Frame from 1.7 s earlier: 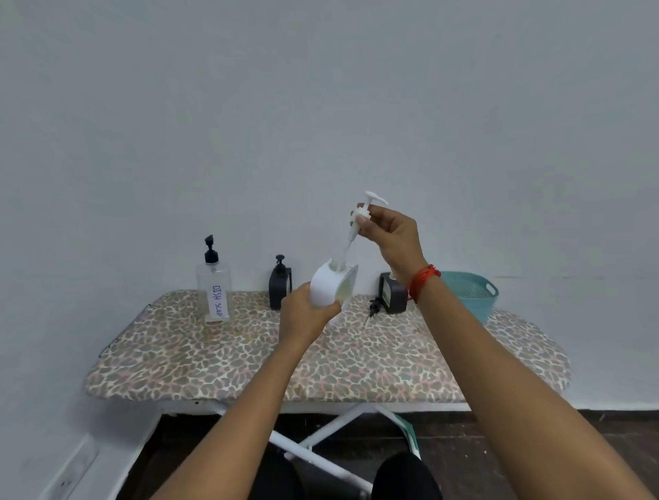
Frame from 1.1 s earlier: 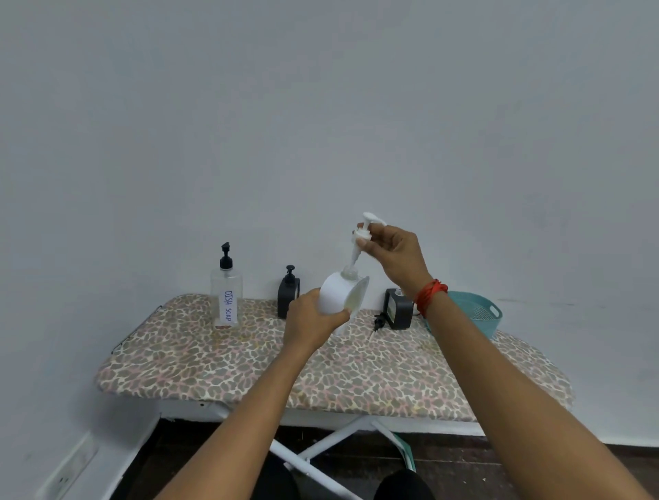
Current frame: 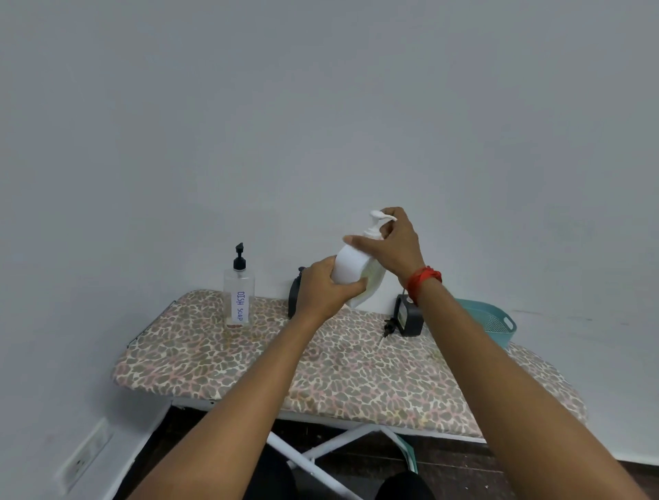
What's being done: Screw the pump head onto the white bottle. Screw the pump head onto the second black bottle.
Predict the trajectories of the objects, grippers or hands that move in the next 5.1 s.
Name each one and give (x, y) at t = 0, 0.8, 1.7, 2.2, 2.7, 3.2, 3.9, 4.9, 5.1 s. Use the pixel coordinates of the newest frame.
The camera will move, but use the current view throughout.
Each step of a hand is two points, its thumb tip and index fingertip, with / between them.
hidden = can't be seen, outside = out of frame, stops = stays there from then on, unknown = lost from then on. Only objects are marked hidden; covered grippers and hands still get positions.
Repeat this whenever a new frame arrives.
white bottle: (358, 272) (363, 265) (363, 269) (359, 274) (366, 289) (365, 296) (350, 298) (346, 294) (346, 294)
white pump head: (377, 224) (378, 223) (375, 226) (365, 242) (370, 266) (365, 273) (343, 286) stops
left hand: (365, 280)/(352, 272) (365, 279)/(354, 266) (364, 282)/(354, 272) (370, 289)/(352, 281) (372, 308)/(357, 298) (370, 316)/(353, 307) (354, 316)/(337, 311) (341, 366)/(338, 352) (341, 362)/(339, 352)
right hand: (347, 237)/(374, 216) (359, 236)/(368, 211) (359, 243)/(368, 221) (354, 250)/(380, 231) (368, 267)/(375, 255) (366, 268)/(371, 263) (396, 355)/(394, 355) (401, 309)/(418, 313) (407, 311)/(412, 312)

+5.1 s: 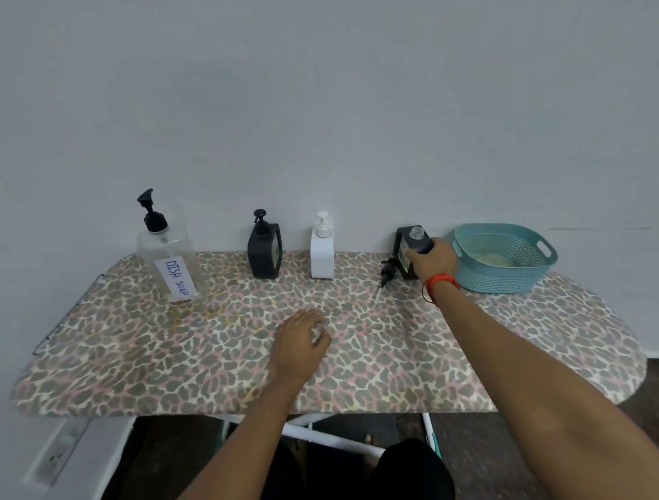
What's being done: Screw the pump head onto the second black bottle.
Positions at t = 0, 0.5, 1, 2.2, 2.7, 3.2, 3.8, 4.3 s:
black bottle: (413, 252) (353, 295) (319, 316) (339, 304) (343, 300) (335, 294) (344, 291) (343, 304)
black pump head: (387, 273) (387, 273) (387, 273) (367, 187) (357, 200) (360, 216) (366, 204) (349, 201)
left hand: (326, 332)/(323, 318) (347, 340)/(302, 291) (344, 344)/(300, 291) (373, 341)/(322, 272) (385, 344)/(324, 256) (389, 335)/(324, 240) (393, 334)/(333, 235) (393, 342)/(324, 236)
right hand: (410, 252)/(417, 252) (352, 296)/(364, 280) (362, 270)/(362, 280) (362, 203)/(357, 184) (348, 223)/(344, 194) (320, 244)/(363, 236) (302, 237)/(362, 167) (321, 240)/(367, 143)

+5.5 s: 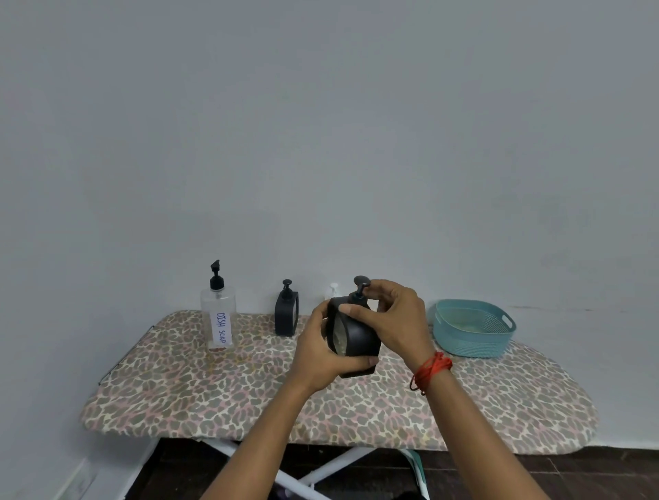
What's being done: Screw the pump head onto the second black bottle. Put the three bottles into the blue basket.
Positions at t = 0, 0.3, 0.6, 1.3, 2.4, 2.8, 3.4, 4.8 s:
white bottle: (334, 308) (334, 308) (334, 308) (334, 308) (334, 308) (334, 308) (330, 315) (481, 306)
white pump head: (334, 290) (334, 290) (334, 290) (334, 290) (334, 290) (334, 290) (333, 289) (490, 283)
black bottle: (353, 333) (351, 336) (356, 336) (449, 282) (452, 316) stops
black pump head: (359, 290) (355, 296) (364, 300) (458, 255) (458, 301) stops
left hand: (376, 361)/(346, 302) (368, 363)/(347, 308) (377, 368)/(354, 313) (425, 380)/(398, 350) (421, 375)/(399, 351) (409, 380)/(391, 355) (329, 372)/(310, 348) (434, 374)/(413, 351)
right hand: (342, 305)/(358, 288) (334, 317)/(356, 305) (351, 333)/(361, 325) (443, 272)/(452, 266) (441, 313)/(455, 320) (457, 299)/(470, 303) (316, 303)/(334, 312) (474, 299)/(487, 301)

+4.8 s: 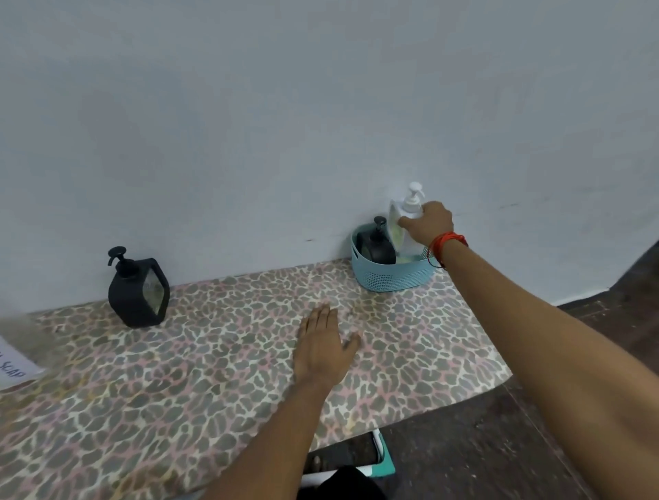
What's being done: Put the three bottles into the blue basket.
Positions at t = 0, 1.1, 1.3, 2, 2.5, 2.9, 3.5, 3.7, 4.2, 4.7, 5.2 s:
white bottle: (407, 228) (400, 247) stops
white pump head: (415, 195) (399, 225) stops
black pump bottle: (139, 292) (139, 292) (139, 292) (133, 294) (158, 288) (285, 227) (429, 201) (423, 228) (421, 240) stops
left hand: (356, 329)/(330, 302) (357, 330)/(330, 302) (348, 340)/(322, 310) (121, 397)/(99, 368) (146, 384)/(124, 354) (287, 353)/(268, 322) (354, 337)/(330, 308) (353, 337)/(330, 308) (356, 315)/(334, 292) (395, 262)/(378, 237) (398, 256)/(376, 220)
right hand: (398, 220)/(413, 220) (388, 253)/(407, 250) (394, 244)/(404, 235) (97, 286)/(141, 276) (126, 278)/(153, 275) (267, 214)/(285, 204) (418, 185)/(428, 178) (414, 215)/(419, 214) (408, 239)/(422, 244) (410, 247)/(423, 243) (411, 242)/(433, 228)

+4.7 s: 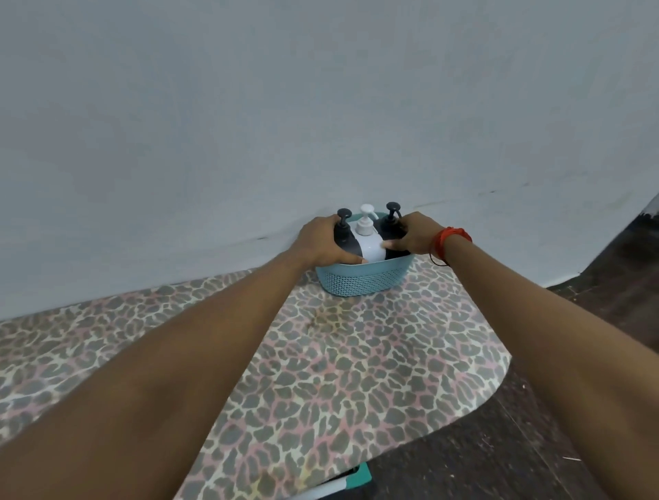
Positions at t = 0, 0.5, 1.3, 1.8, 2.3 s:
clear dish soap bottle: outside outside outside outside (10, 319)
left hand: (362, 262)/(343, 232) (365, 256)/(340, 212) outside outside outside
right hand: (380, 243)/(395, 237) (380, 237)/(406, 221) outside/(11, 376) outside (55, 363)/(51, 324)

